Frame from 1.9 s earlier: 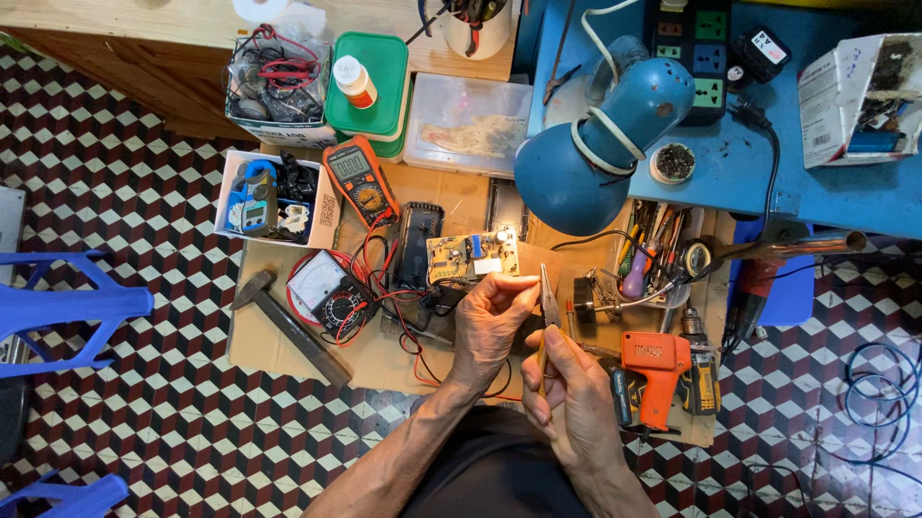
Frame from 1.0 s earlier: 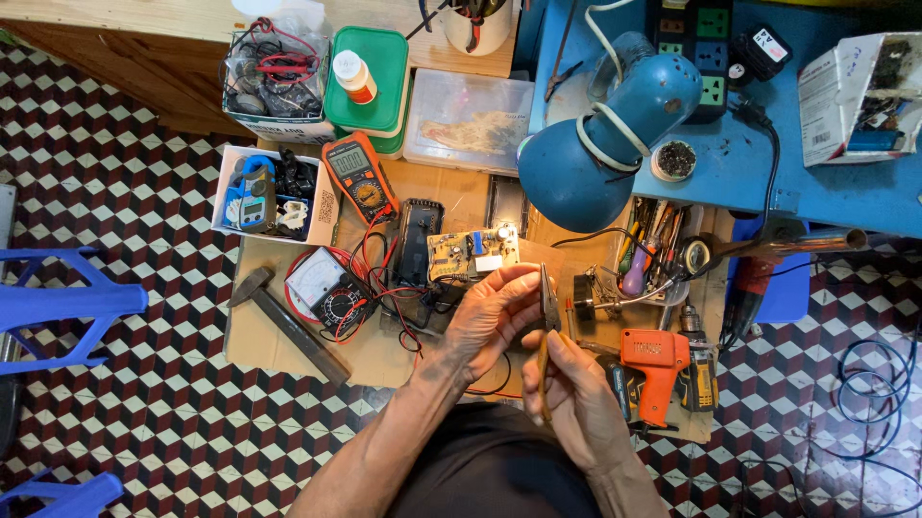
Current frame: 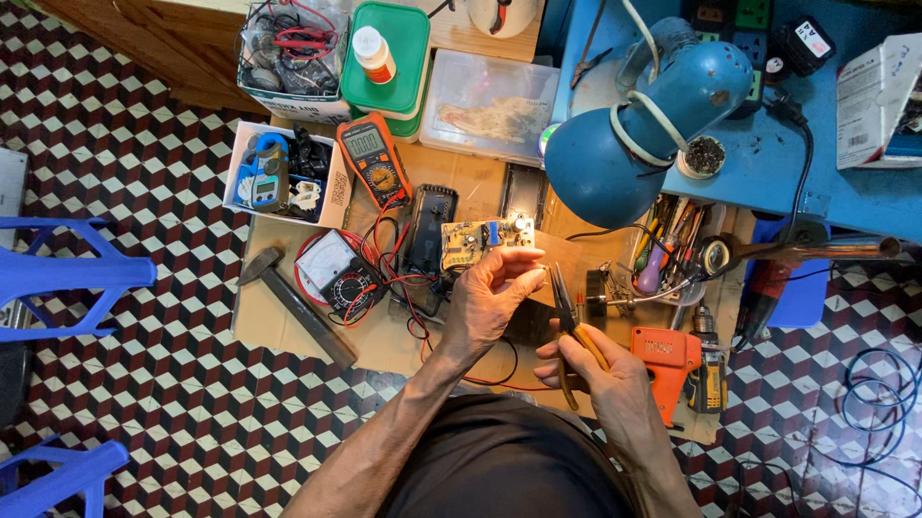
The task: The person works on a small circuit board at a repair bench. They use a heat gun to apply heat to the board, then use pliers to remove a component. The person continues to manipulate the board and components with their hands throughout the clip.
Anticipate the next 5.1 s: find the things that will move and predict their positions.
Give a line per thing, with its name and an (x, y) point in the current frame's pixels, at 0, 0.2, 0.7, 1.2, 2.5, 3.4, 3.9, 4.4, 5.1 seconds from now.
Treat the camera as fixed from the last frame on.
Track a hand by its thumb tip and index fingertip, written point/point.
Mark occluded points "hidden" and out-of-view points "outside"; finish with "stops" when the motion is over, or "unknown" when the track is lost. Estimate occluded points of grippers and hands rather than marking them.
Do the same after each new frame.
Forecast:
orange-handled needle-nose pliers: (568, 322) (566, 321) (564, 324) (566, 324) (539, 272) stops
small circuit board: (486, 240) (486, 240) (486, 240) (486, 240) (486, 240) (505, 239) (506, 239) stops
left hand: (537, 275)/(540, 258) (537, 274)/(539, 254) (534, 278)/(533, 250) (514, 283)/(516, 260) (525, 285)/(535, 292) (513, 260)/(492, 205) (509, 261)/(492, 210) (509, 261)/(494, 208) (517, 224)/(512, 205)
right hand: (570, 337)/(551, 340) (567, 333)/(549, 340) (562, 336)/(542, 332) (564, 333)/(552, 339) (546, 293)/(544, 281) (529, 232)/(529, 224) stops

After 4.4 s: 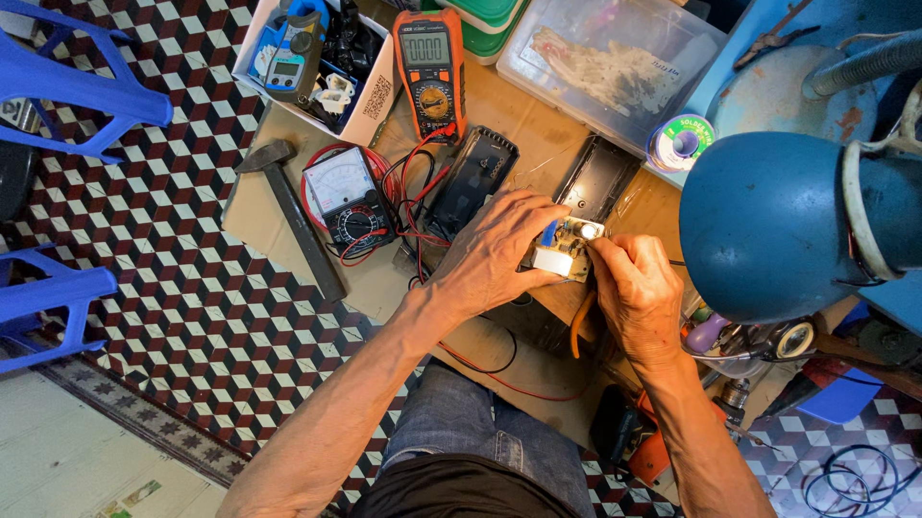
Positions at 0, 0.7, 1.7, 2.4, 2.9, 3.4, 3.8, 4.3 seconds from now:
small circuit board: (562, 248) (569, 247) (548, 250) (546, 245) (538, 236) (530, 245) (529, 255) (529, 256)
left hand: (555, 278)/(564, 207) (585, 235)/(587, 206) (576, 240)/(598, 228) (581, 231)/(595, 219) (597, 224)/(602, 216) (576, 237)/(602, 218) (580, 241)/(598, 226) (587, 246)/(600, 226)
right hand: (594, 257)/(597, 243) (592, 255)/(600, 240) (601, 253)/(606, 242) (603, 247)/(610, 235) (616, 239)/(613, 236) (596, 252)/(601, 242) (598, 257)/(598, 246) (600, 259)/(604, 254)

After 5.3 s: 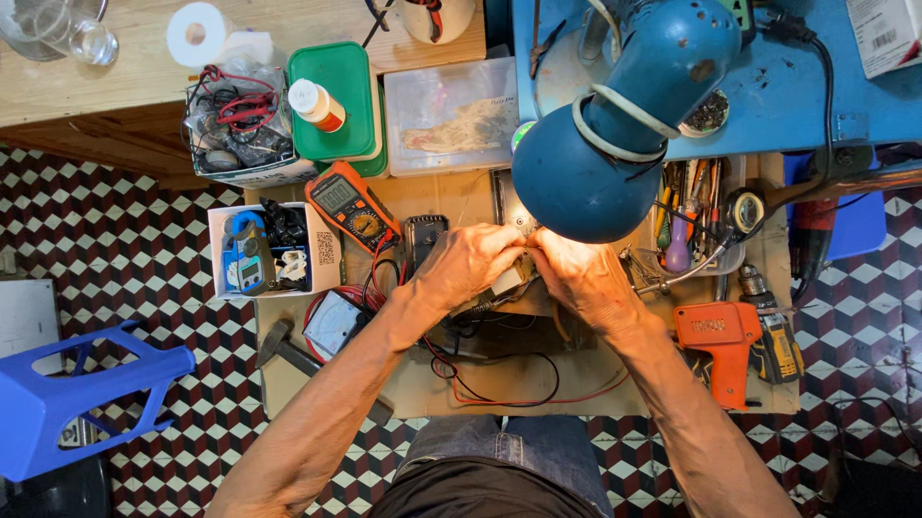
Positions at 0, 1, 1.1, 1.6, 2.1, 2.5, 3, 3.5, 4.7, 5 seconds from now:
left hand: (520, 252)/(516, 242) (491, 233)/(490, 230) (492, 227)/(492, 222) (514, 235)/(515, 229) (521, 250)/(518, 243) (523, 241)/(517, 234) (518, 244)/(512, 238) (515, 243)/(513, 242) (502, 239)/(500, 236) (500, 239)/(498, 238)
right hand: (534, 252)/(536, 246) (536, 267)/(512, 277) (538, 268)/(512, 275) (557, 274)/(533, 286) (548, 272)/(526, 279) (544, 266)/(524, 274) (545, 264)/(525, 275) (543, 262)/(525, 273) (528, 263)/(517, 261) (527, 262)/(516, 260)

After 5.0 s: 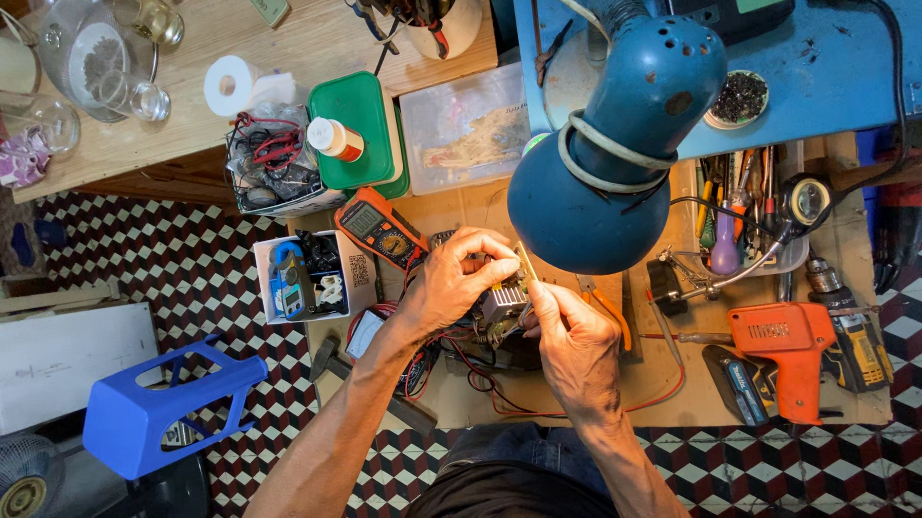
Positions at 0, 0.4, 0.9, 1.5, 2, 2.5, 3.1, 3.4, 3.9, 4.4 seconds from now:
small circuit board: (511, 298) (509, 297) (511, 299) (508, 306) (507, 307) (502, 310) (525, 311) (607, 312) (582, 315) (497, 330)
orange soldering gun: (781, 340) (781, 340) (781, 340) (781, 340) (781, 340) (781, 340) (781, 340) (781, 340) (785, 337) (898, 416)
left hand: (509, 265)/(509, 263) (509, 267)/(506, 263) (507, 266)/(506, 262) (513, 270)/(512, 266) (514, 270)/(513, 266) (511, 269)/(511, 265) (519, 265)/(517, 261) (552, 275)/(548, 270) (553, 296)/(558, 285) (564, 304)/(570, 289)
right hand: (535, 291)/(526, 287) (534, 293)/(525, 287) (535, 290)/(528, 284) (537, 293)/(528, 287) (540, 294)/(531, 288) (537, 296)/(531, 286) (559, 290)/(546, 279) (595, 299)/(602, 272) (772, 360)/(838, 340) (850, 444)/(906, 402)

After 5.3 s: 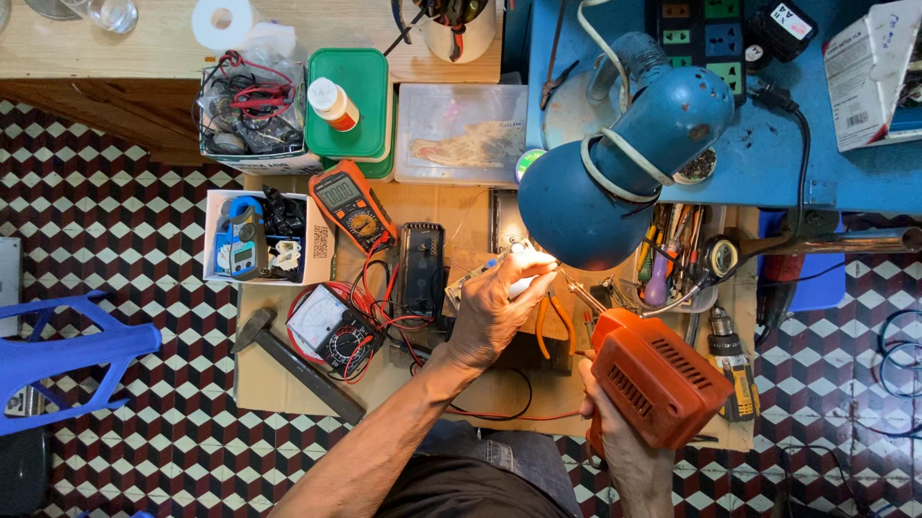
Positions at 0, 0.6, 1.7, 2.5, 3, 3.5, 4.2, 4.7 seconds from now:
orange soldering gun: (654, 376) (650, 379) (636, 376) (636, 375) (640, 376) (640, 377) (726, 397) (690, 373)
left hand: (550, 281)/(541, 261) (548, 272)/(541, 259) (540, 270)/(533, 253) (539, 268)/(533, 252) (546, 269)/(539, 252) (545, 268)/(538, 251) (472, 274)/(470, 260) (504, 265)/(505, 257)
right hand: (589, 375)/(596, 365) (583, 376)/(608, 348) (573, 373)/(601, 340) (574, 372)/(609, 336) (578, 377)/(625, 340) (576, 370)/(612, 338) (715, 412)/(769, 421) (644, 343)/(645, 337)

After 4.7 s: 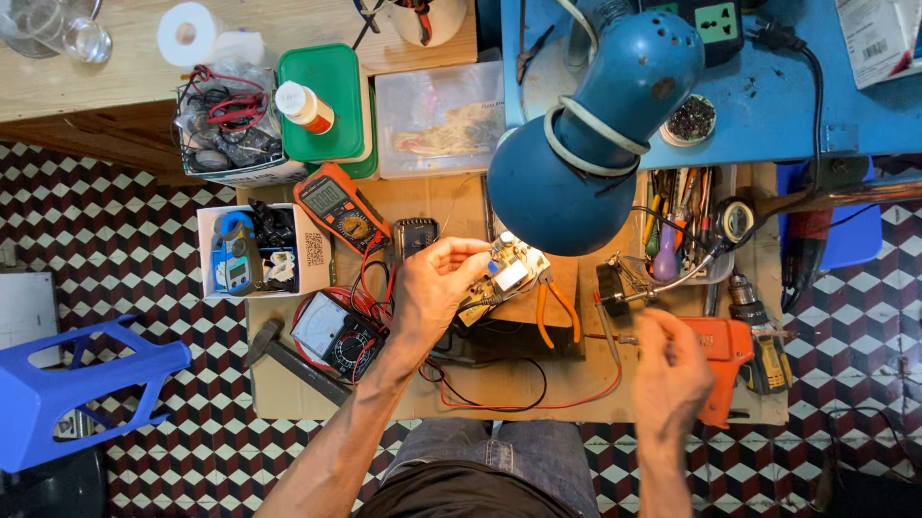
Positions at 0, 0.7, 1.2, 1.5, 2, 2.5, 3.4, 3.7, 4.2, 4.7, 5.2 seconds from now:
small circuit board: (501, 275) (501, 275) (513, 267) (532, 270) (528, 281) stops
left hand: (486, 257)/(488, 248) (509, 273)/(500, 239) (497, 261)/(483, 221) (524, 282)/(498, 212) (517, 297)/(497, 226) (520, 312)/(500, 239) (528, 311)/(501, 229) (530, 310)/(505, 227) (533, 304)/(502, 224) stops
right hand: (649, 324)/(650, 317) (530, 279)/(525, 270) (547, 260)/(545, 253) (573, 248)/(570, 238) (577, 266)/(574, 257) (569, 272)/(566, 270) (537, 263)/(539, 261) stops

